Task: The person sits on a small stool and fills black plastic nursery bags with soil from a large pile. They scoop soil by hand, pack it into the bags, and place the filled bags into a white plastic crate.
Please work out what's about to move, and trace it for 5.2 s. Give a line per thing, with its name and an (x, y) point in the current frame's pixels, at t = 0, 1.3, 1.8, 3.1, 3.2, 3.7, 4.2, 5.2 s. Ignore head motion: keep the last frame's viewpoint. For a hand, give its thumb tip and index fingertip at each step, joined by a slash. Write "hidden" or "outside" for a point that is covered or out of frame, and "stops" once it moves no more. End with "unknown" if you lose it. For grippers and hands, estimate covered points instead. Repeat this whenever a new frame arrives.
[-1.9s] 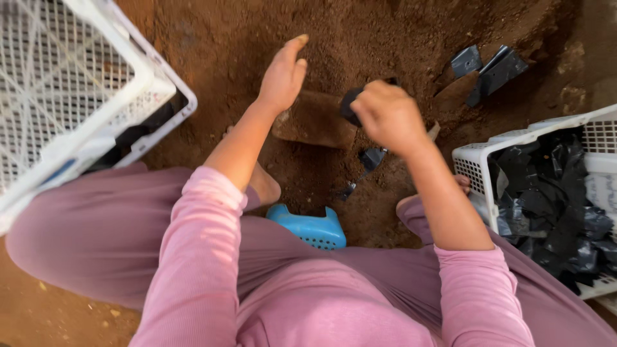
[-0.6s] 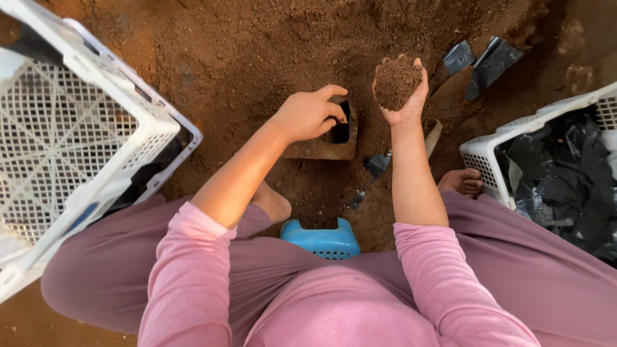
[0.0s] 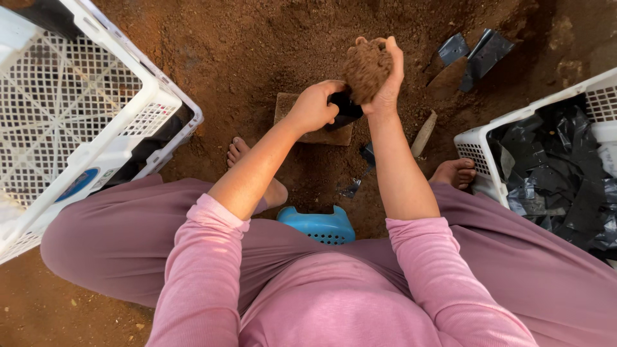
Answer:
black plastic nursery bag: (344, 106) (336, 108) (336, 107) (324, 112) (326, 111) (331, 115) (332, 114) (339, 103)
left hand: (333, 109)/(345, 91) (324, 113)/(331, 102) (324, 115)/(330, 94) (327, 120)/(326, 142) (329, 123)/(327, 142) (318, 115)/(307, 119) (318, 106)/(313, 109) (328, 49)/(309, 49)
right hand: (395, 43)/(374, 44) (358, 122)/(352, 106) (354, 134)/(355, 111) (347, 136)/(338, 116) (348, 138)/(340, 119) (345, 114)/(355, 114) (349, 105)/(356, 114) (360, 69)/(366, 66)

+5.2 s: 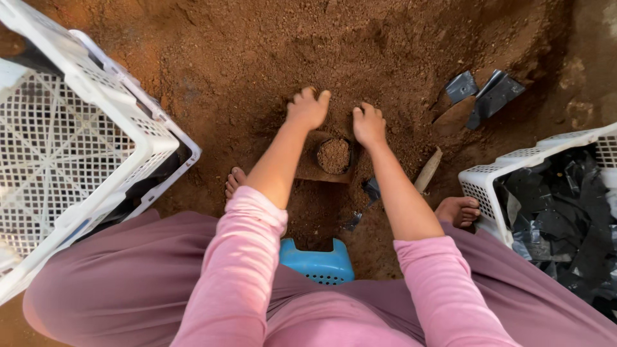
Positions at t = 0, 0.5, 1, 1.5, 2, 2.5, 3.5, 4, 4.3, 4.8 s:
black plastic nursery bag: (334, 155) (334, 155) (327, 152) (309, 156) (310, 162) (326, 159) stops
bundle of flat black plastic bags: hidden hidden outside outside outside outside outside outside outside (446, 122)
left hand: (325, 93)/(306, 89) (320, 87)/(319, 87) (315, 159)/(316, 132) (299, 146)/(293, 137) (308, 160)/(297, 156) outside outside outside outside (304, 135)/(303, 131)
right hand: (357, 109)/(364, 105) (393, 84)/(381, 89) (365, 103)/(360, 113) (309, 156)/(319, 160) (302, 164)/(306, 162) (173, 333)/(150, 302) (189, 280)/(192, 273) outside outside (487, 143)/(494, 137)

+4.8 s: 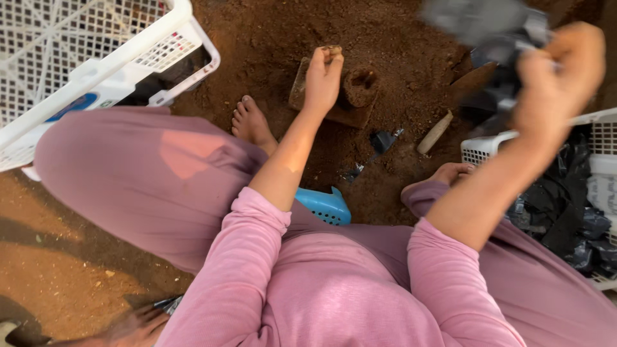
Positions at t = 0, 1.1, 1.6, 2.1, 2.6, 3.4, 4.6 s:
black plastic nursery bag: (360, 88) (361, 85) (360, 89) (366, 77) (382, 71) (311, 36) outside
left hand: (340, 60)/(337, 57) (349, 71)/(341, 71) (346, 75)/(339, 78) (350, 64)/(346, 64) (391, 101)/(379, 30) (330, 76)/outside outside
right hand: (525, 86)/(533, 82) (377, 86)/(383, 93) (376, 89)/(380, 98) (395, 69)/(387, 67) (473, 7)/(400, 14) (354, 83)/(349, 20) (317, 87)/(319, 67)

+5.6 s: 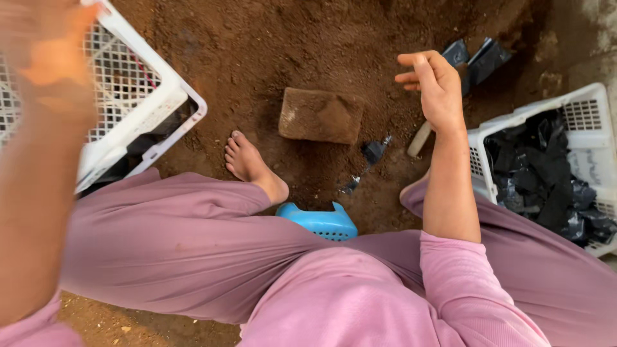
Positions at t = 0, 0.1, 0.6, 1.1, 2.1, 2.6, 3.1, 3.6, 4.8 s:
black plastic nursery bag: (374, 150) (374, 150) (373, 141) (403, 67) (404, 81) (395, 77) (393, 81) (388, 79) (375, 76)
right hand: (413, 65)/(402, 64) (405, 86)/(399, 90) (374, 133)/(383, 122) (426, 67)/(439, 33) (403, 81)/(402, 86) (404, 89)/(419, 95) (399, 77)/(423, 80) (403, 72)/(416, 85) (386, 73)/(405, 84)

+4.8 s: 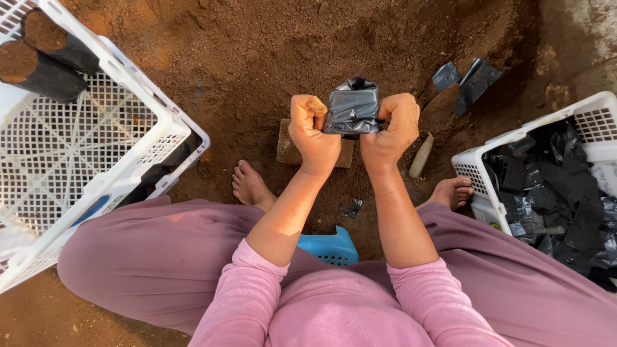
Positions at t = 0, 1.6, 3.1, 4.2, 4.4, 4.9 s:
black plastic nursery bag: (352, 108) (311, 124) (314, 87) (310, 95) (311, 97) (308, 100)
wooden-handled trowel: (434, 124) (434, 124) hidden hidden outside outside
left hand: (342, 106)/(320, 108) (300, 110)/(298, 95) (321, 109)/(299, 91) (325, 111)/(303, 107) stops
right hand: (363, 104)/(380, 114) (396, 147)/(391, 159) outside unknown

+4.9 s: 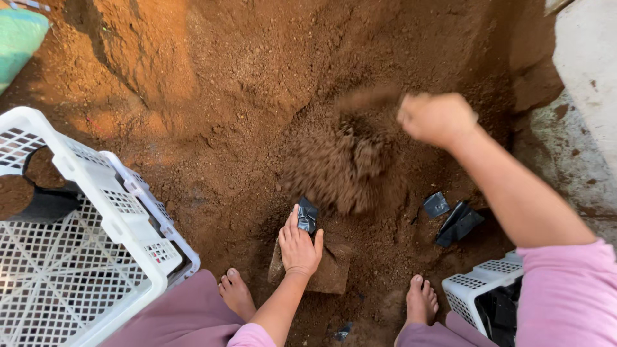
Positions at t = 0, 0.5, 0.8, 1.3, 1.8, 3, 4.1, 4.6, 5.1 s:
black plastic nursery bag: (307, 216) (303, 221) (305, 215) (307, 205) (328, 228) (351, 193) (329, 230) (325, 228) (319, 232)
wooden-handled trowel: (381, 99) (366, 76) (358, 63) (362, 138) (439, 202) (433, 230) stops
left hand: (321, 230)/(298, 222) (318, 234)/(299, 232) (319, 230)/(300, 225) (314, 217)/(307, 215) (316, 219)/(322, 218) (331, 196)/(343, 178) (321, 242)/(326, 218) (310, 233)/(312, 212) (312, 237)/(317, 214)
right hand: (412, 117)/(421, 119) (384, 9)/(395, 15) (380, 65)/(389, 70) (375, 156)/(382, 145) (431, 214)/(444, 215) (419, 172)/(390, 162) (341, 210)/(352, 190) (364, 187)/(351, 187) (332, 240)/(326, 234)

